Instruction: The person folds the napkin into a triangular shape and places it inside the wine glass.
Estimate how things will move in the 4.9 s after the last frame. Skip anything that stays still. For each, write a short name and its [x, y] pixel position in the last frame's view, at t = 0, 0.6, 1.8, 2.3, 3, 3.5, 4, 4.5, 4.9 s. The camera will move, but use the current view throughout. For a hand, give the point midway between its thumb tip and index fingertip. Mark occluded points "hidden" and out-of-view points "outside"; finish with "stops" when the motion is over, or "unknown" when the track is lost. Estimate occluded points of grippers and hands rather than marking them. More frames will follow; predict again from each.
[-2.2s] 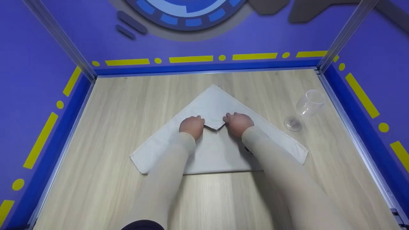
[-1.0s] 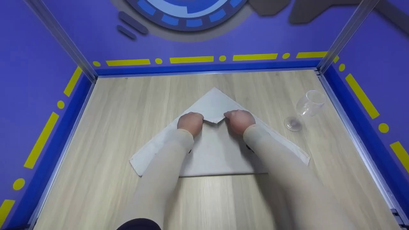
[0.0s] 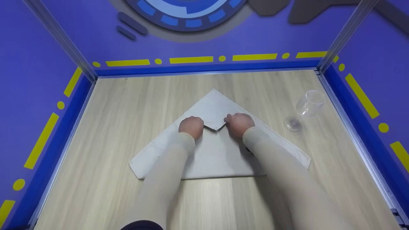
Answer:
left hand: [202, 129] [204, 123] stops

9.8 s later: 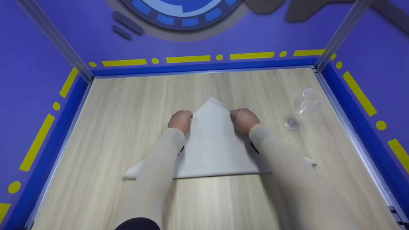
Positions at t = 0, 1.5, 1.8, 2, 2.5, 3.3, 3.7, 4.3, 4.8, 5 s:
white cloth napkin: [215, 146] hidden [216, 145] [216, 145] [215, 142] [213, 136] [212, 133] [211, 127] stops

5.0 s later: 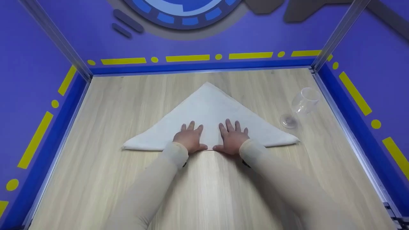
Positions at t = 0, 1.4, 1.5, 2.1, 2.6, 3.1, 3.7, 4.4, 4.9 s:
left hand: [207, 138] [172, 139] [170, 139] [165, 139] [163, 138] [159, 137] [174, 137] [174, 133] [191, 135]
right hand: [219, 137] [245, 137] [247, 137] [254, 137] unknown

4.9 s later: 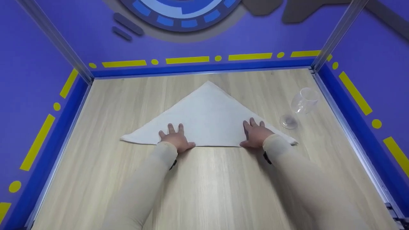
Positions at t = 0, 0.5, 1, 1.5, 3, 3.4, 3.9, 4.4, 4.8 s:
left hand: [190, 136] [190, 135] [190, 133] [199, 132] [198, 131] stops

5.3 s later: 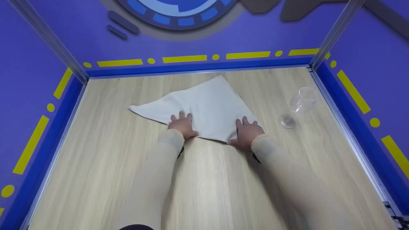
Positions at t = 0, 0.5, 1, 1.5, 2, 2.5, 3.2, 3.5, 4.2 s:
left hand: [197, 126] [201, 124] [205, 125] [203, 126] [203, 125] [203, 125] [210, 128] stops

